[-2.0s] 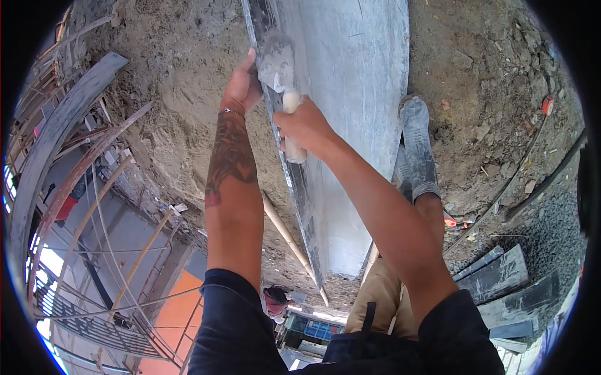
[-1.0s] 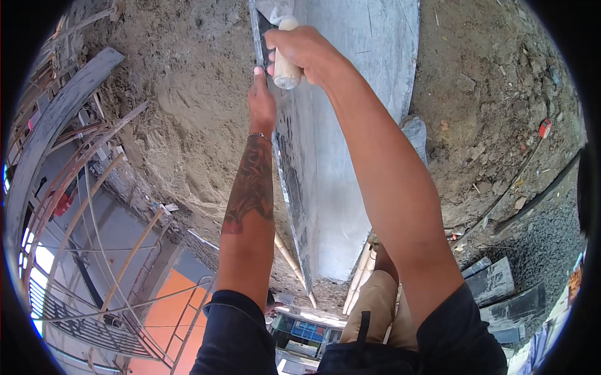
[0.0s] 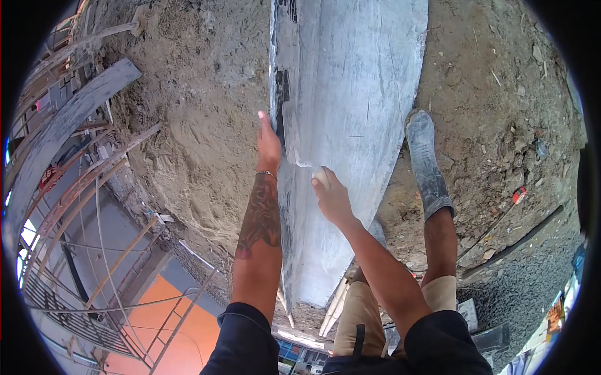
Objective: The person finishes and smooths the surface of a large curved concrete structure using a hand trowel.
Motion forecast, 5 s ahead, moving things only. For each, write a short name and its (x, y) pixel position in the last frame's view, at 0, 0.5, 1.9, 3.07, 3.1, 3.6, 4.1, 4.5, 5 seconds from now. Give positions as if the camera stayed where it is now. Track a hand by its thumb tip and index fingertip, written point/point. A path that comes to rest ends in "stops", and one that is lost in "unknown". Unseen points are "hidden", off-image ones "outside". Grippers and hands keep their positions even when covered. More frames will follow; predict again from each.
metal hand trowel with pale wooden handle: (302, 159) (304, 102) (302, 12) (316, 15) (328, 14) (343, 172) (367, 69) (314, 14) (309, 45)
left hand: (255, 114)/(272, 113) (260, 117)/(268, 127) (263, 111)/(267, 119) (259, 115)/(271, 126) (260, 115)/(271, 127) (260, 111)/(272, 129) (244, 63)/(257, 78) outside/(261, 20) outside/(270, 15)
right hand: (314, 176)/(319, 166) (322, 121)/(332, 115) (312, 29)/(320, 37) (317, 32)/(323, 40) (319, 19)/(325, 28) (355, 186)/(364, 186) (379, 91)/(387, 93) (325, 22)/(334, 27) (327, 59)/(338, 57)

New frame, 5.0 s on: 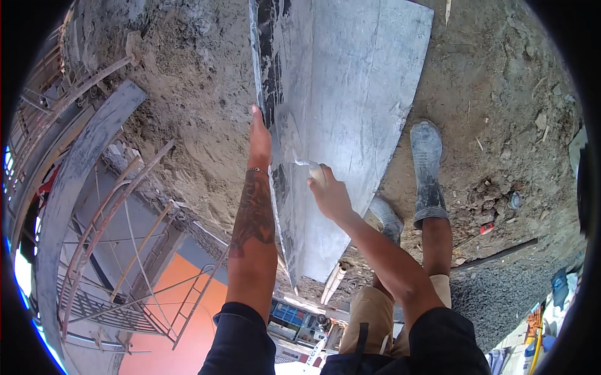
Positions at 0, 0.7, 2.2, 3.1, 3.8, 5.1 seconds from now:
metal hand trowel with pale wooden handle: (299, 158) (303, 142) (291, 16) (306, 14) (305, 18) (323, 141)
left hand: (250, 107)/(266, 109) (249, 107)/(265, 108) (256, 114)/(264, 121) (255, 111)/(263, 118) (256, 112)/(271, 125) (254, 111)/(270, 120)
right hand: (310, 180)/(321, 164) (323, 163)/(332, 145) (299, 43)/(312, 49) (321, 53)/(328, 57) (311, 37)/(317, 43) (339, 157)/(345, 156)

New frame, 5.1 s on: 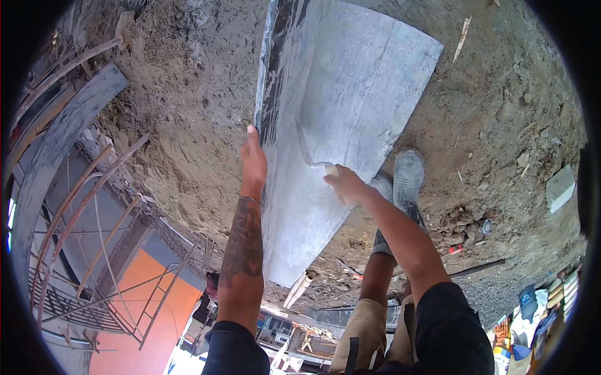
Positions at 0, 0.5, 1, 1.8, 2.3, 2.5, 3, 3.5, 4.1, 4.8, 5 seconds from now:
metal hand trowel with pale wooden handle: (311, 161) (354, 33) (335, 162) (297, 324) hidden hidden hidden hidden (305, 272) (270, 276) (265, 272)
left hand: (249, 127)/(261, 135) (248, 123)/(261, 131) (326, 266)/(301, 250) (405, 344)/(408, 336) (362, 349)/(369, 344) (366, 350)/(369, 343) (315, 347)/(317, 343) (315, 326)/(316, 324) (271, 293)/(269, 291) (259, 287)/(255, 286) (258, 288)/(256, 286)
right hand: (325, 180)/(331, 179) (358, 57)/(370, 60) (355, 276)/(367, 270) (322, 333)/(325, 332) (339, 340)/(340, 336) (321, 335)/(321, 331) (281, 330)/(279, 326) (329, 347)/(334, 346) (314, 281)/(316, 278) (278, 277)/(272, 277) (272, 272)/(267, 272)

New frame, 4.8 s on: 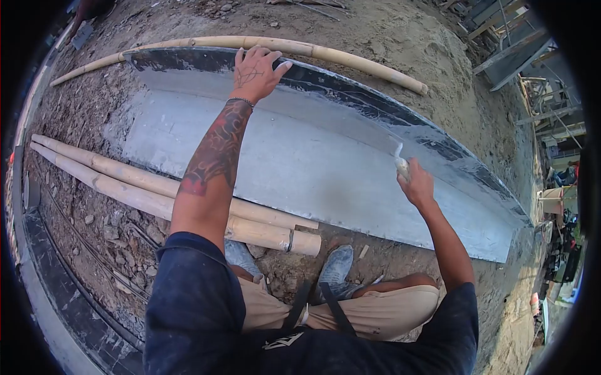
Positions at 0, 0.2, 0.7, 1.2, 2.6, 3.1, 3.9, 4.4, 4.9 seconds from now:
metal hand trowel with pale wooden handle: (397, 151) (385, 131) (342, 127) (332, 122) (374, 146) (438, 179) (384, 141) (380, 147) (426, 181)
right hand: (397, 175)/(407, 162) (388, 155)/(395, 143) (351, 155)/(358, 145) (342, 148)/(349, 137) (381, 170)/(388, 162) (432, 196)/(441, 199) (386, 163)/(398, 159) (383, 169)/(392, 165) (422, 196)/(430, 196)

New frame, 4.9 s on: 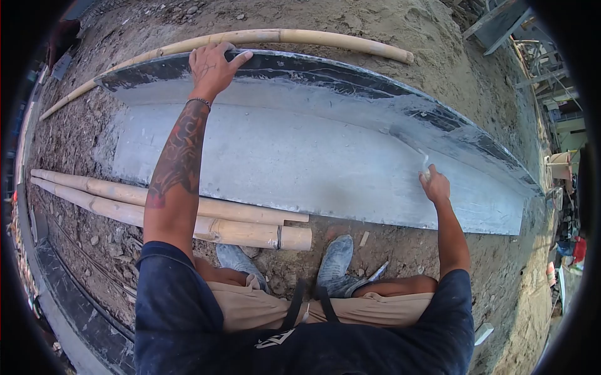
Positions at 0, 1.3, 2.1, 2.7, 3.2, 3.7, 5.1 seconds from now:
metal hand trowel with pale wooden handle: (423, 157) (416, 128) (437, 128) (451, 135) (381, 138) (384, 112) (408, 146)
right hand: (420, 174)/(430, 173) (409, 145)/(420, 145) (431, 146)/(442, 146) (439, 155)/(449, 156) (378, 147)/(359, 144) (386, 125)/(368, 125) (403, 145)/(397, 151)

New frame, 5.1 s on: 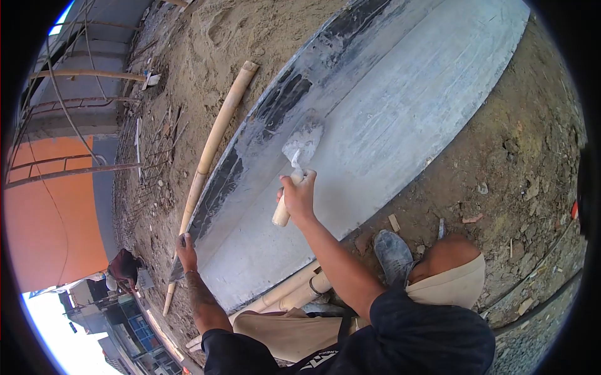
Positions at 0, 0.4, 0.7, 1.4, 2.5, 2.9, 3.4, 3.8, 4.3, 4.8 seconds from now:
metal hand trowel with pale wooden handle: (297, 157) (291, 163) (272, 165) (333, 113) (267, 172) (253, 190) (359, 95) (366, 87) (337, 110) (350, 109)
right hand: (284, 171)/(298, 169) (293, 185)/(291, 181) (276, 207)/(285, 189) (358, 133)/(355, 115) (288, 184)/(284, 171) (270, 199)/(267, 187) (379, 112)/(379, 99) (387, 106)/(390, 91) (361, 125)/(364, 112) (370, 126)/(376, 113)

